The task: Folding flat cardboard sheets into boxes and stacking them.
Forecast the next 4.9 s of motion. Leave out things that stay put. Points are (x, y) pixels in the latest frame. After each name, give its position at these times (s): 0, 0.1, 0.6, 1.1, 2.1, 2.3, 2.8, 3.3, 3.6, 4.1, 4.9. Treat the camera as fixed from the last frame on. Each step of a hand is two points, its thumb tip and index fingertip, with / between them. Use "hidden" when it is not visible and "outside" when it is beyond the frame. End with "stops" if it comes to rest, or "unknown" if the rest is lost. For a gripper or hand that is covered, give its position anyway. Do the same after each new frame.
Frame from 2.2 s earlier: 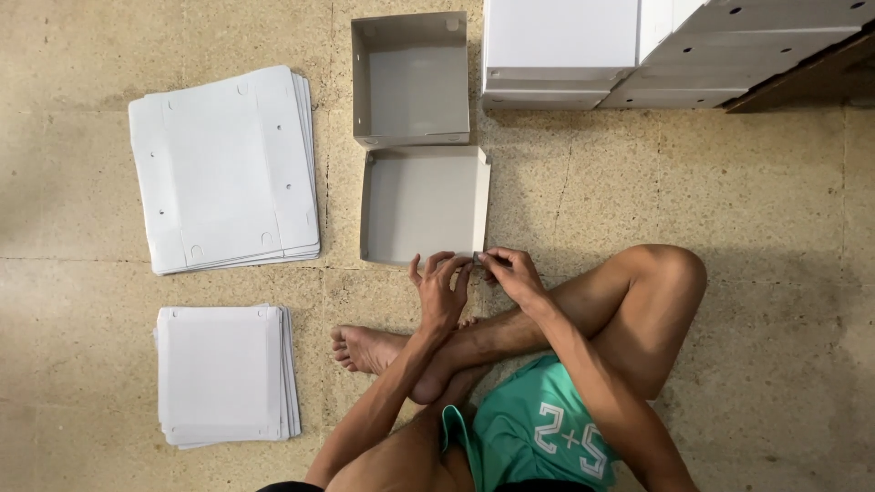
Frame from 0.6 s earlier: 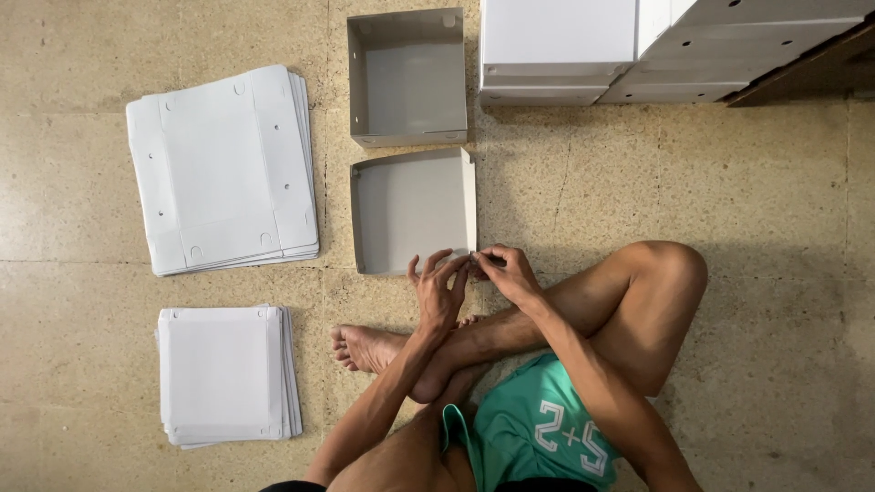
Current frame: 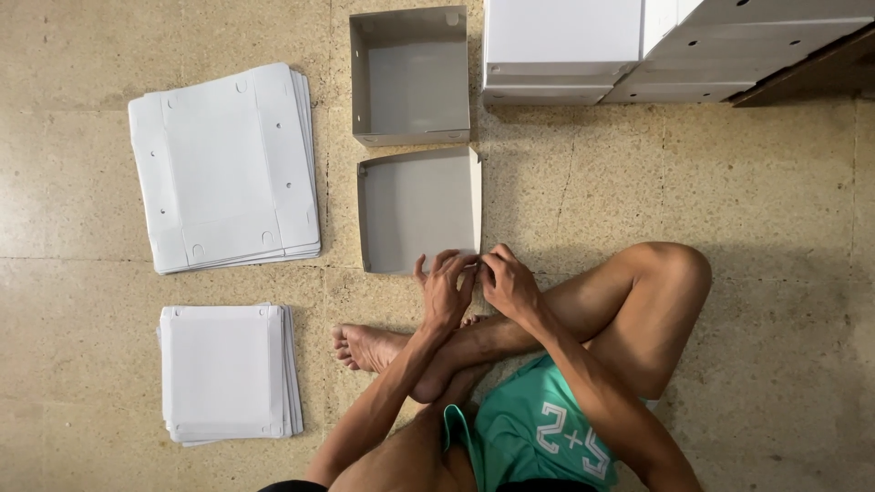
shallow cardboard box lid, grey inside: (420, 210) (421, 210) (436, 217) (433, 220) (435, 225) (437, 227) (433, 227) (434, 231) (440, 250) stops
left hand: (474, 270)/(476, 262) (473, 270)/(467, 259) (474, 278)/(478, 266) (457, 262)/(459, 243) (461, 270)/(463, 250) (470, 252)/(468, 243) (484, 182)/(489, 168) (483, 182)/(480, 176) (492, 204)/(492, 200) stops
right hand: (484, 264)/(483, 266) (483, 264)/(485, 267) (482, 269)/(501, 286) (482, 268)/(499, 283) (484, 275)/(501, 287) (487, 276)/(504, 285) (486, 272)/(502, 278) (488, 253)/(510, 276) (501, 206)/(502, 210) (501, 202)/(497, 204) (499, 203)/(496, 205)

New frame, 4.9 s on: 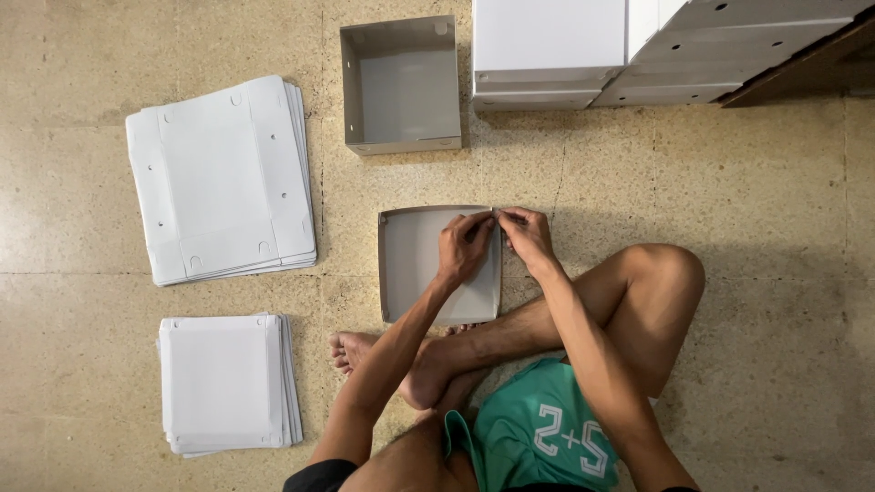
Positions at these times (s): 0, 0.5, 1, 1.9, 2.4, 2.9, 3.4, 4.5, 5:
shallow cardboard box lid, grey inside: (439, 265) (438, 265) (438, 266) (442, 263) (451, 264) (456, 265) stops
left hand: (493, 221)/(492, 214) (488, 220)/(489, 212) (479, 222)/(483, 209) (387, 219)/(384, 200) (388, 225)/(402, 218) (392, 223)/(401, 224) stops
right hand: (497, 213)/(494, 215) (500, 224)/(492, 211) (492, 223)/(487, 211) (485, 202)/(483, 196) (489, 203)/(472, 199) (490, 208)/(476, 208) stops

